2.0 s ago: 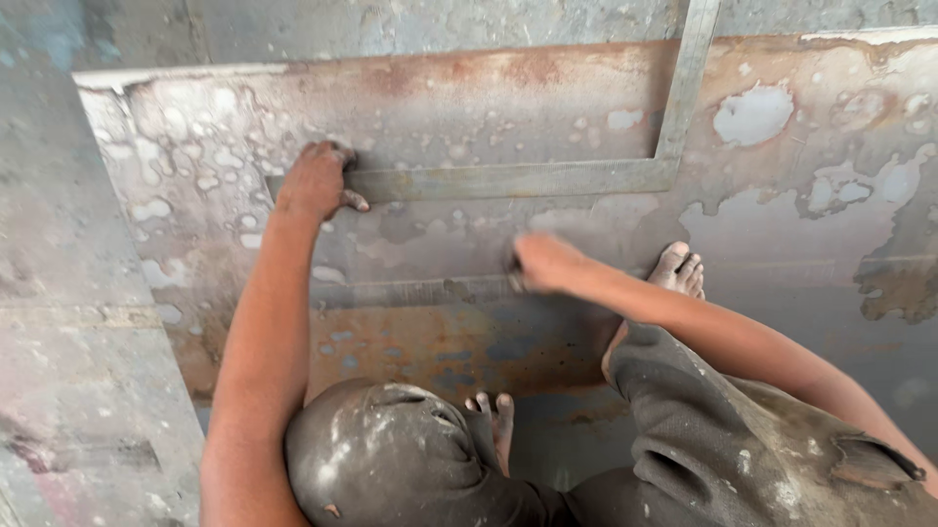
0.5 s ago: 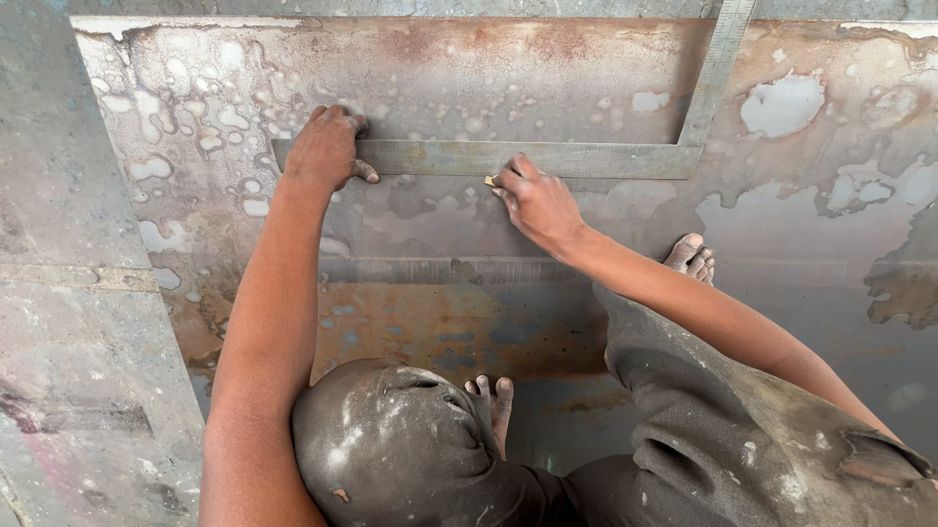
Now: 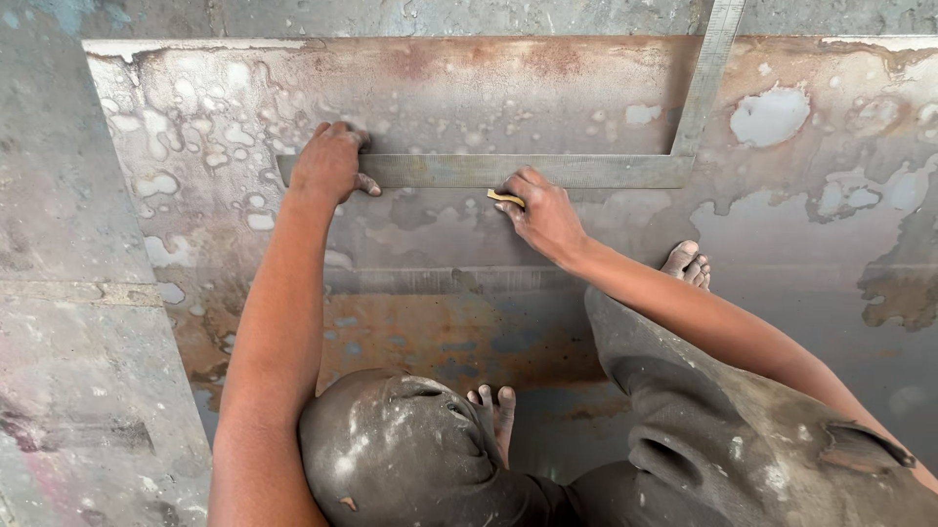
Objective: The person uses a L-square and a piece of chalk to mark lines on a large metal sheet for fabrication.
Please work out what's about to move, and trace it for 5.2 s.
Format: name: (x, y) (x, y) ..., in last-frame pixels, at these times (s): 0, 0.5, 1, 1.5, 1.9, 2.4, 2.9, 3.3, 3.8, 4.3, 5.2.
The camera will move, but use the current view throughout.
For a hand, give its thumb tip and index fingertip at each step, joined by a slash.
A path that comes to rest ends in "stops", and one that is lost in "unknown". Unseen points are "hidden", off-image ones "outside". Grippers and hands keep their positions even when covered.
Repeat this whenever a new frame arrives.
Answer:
metal L-square: (579, 171) (574, 171) (573, 174) (576, 171) (576, 171) (574, 171) (577, 169) (570, 172) (569, 166) (552, 164) (349, 173)
yellow marking chalk: (504, 198) (491, 194) (491, 249) (480, 195) (471, 195) (474, 194) (499, 274) (474, 190) (473, 190) (461, 109) (470, 203)
left hand: (371, 198)/(364, 143) (372, 199)/(365, 144) (370, 194)/(366, 146) (369, 197)/(363, 145) (371, 201)/(362, 145) (372, 201)/(361, 145) (368, 192)/(361, 142) (372, 193)/(364, 152) (362, 166)/(365, 138) (370, 183)/(357, 148) (102, 212)/(67, 176)
right hand: (500, 212)/(502, 200) (494, 204)/(496, 196) (484, 258)/(487, 248) (478, 206)/(480, 195) (477, 203)/(479, 195) (484, 200)/(478, 191) (504, 290)/(501, 281) (480, 199)/(478, 188) (481, 204)/(476, 191) (459, 112)/(462, 100) (467, 206)/(468, 193)

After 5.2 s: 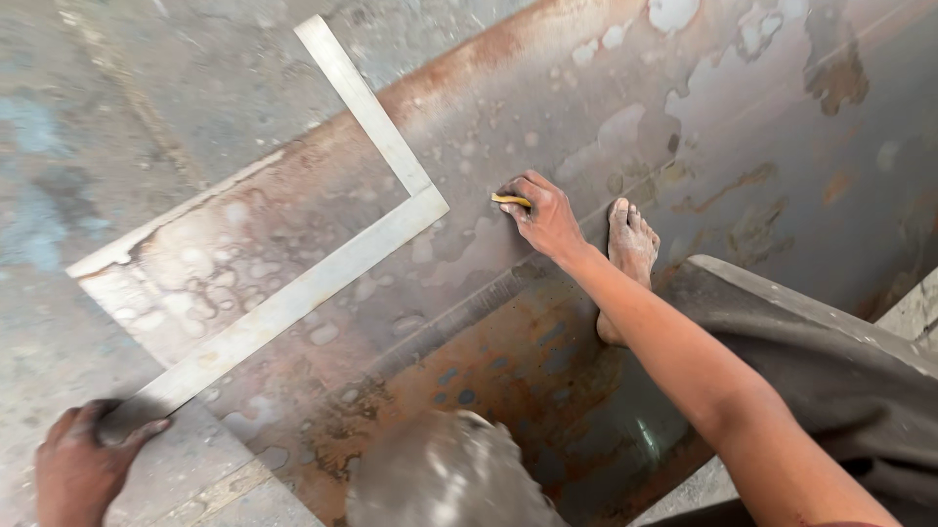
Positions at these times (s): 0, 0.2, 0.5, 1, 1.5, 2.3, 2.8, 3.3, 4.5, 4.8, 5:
metal L-square: (358, 255) (357, 259) (355, 264) (365, 253) (388, 238) (388, 237) (397, 230) (360, 256) (360, 261) stops
yellow marking chalk: (510, 199) (507, 195) (504, 194) (483, 215) (462, 236) (463, 238) (349, 310) (213, 378) (218, 377) (219, 376) (194, 384)
left hand: (164, 426)/(108, 415) (161, 431)/(102, 419) (155, 443)/(131, 428) (159, 423)/(118, 412) (181, 402)/(127, 383) (172, 402)/(119, 377) (170, 388)/(131, 360) (168, 403)/(127, 369) (170, 404)/(132, 376) (169, 402)/(128, 370) (169, 400)/(125, 366)
right hand: (508, 203)/(504, 192) (503, 200)/(498, 189) (503, 199)/(496, 188) (530, 249)/(536, 235) (467, 240)/(470, 210) (469, 241)/(470, 232) (351, 313)/(347, 305) (226, 383)/(207, 373) (273, 383)/(268, 379) (236, 377)/(223, 383) (216, 382)/(191, 381)

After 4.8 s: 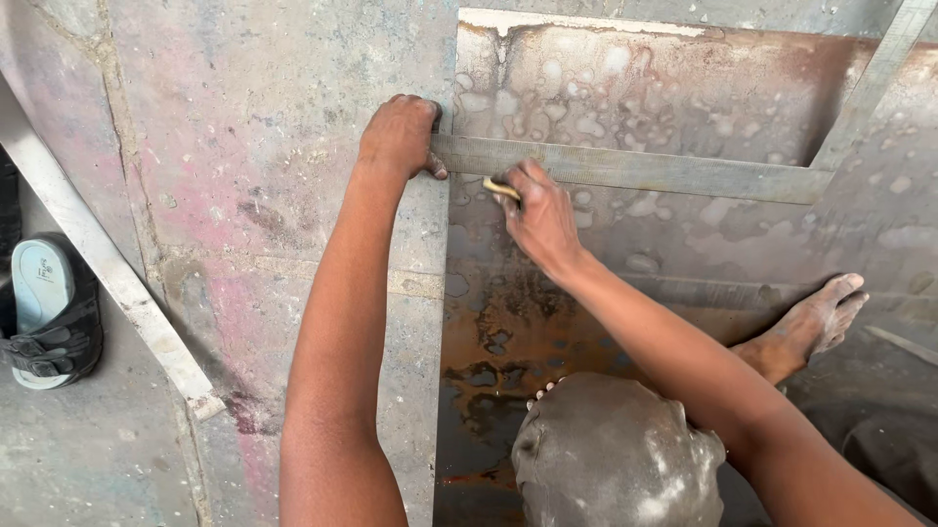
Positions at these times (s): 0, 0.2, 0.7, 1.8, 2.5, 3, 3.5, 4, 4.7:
yellow marking chalk: (500, 187) (495, 179) (487, 176) (480, 180) (470, 179) (463, 178) (484, 185) (475, 177) (478, 191)
right hand: (512, 199)/(498, 195) (509, 190)/(497, 175) (504, 176)/(497, 173) (491, 194)/(484, 176) (494, 262)/(499, 252) (478, 187)/(473, 173) (479, 194)/(474, 183) (491, 184)/(487, 181) (473, 213)/(469, 201)

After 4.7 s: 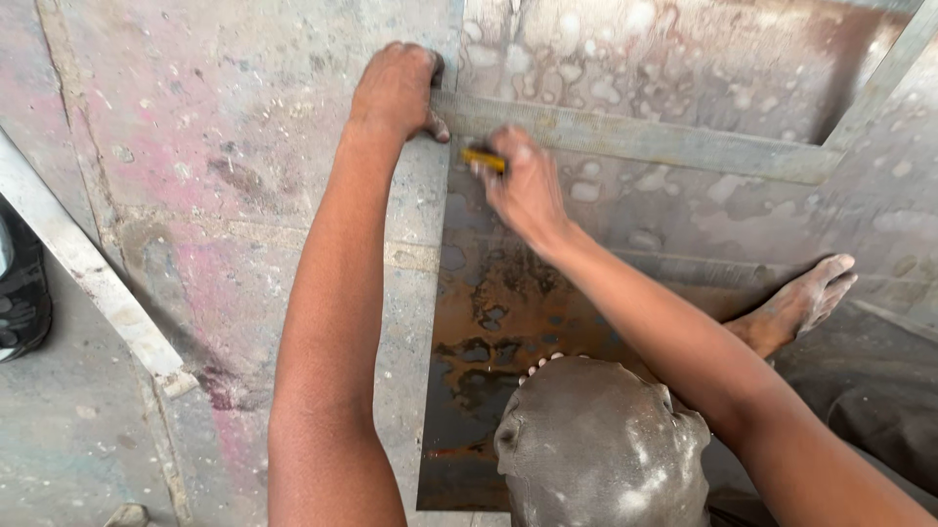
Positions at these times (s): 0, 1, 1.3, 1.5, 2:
metal L-square: (711, 151) (715, 153) (717, 152) (713, 151) (731, 159)
yellow marking chalk: (482, 158) (503, 154) (509, 153) (505, 151) hidden
left hand: (441, 142)/(427, 90) (443, 140)/(431, 82) (442, 140)/(432, 79) (442, 141)/(430, 81) (449, 121)/(437, 70)
right hand: (476, 181)/(472, 168) (472, 246)/(476, 245) (514, 161)/(506, 141) (506, 161)/(503, 143) (553, 298)/(557, 261)

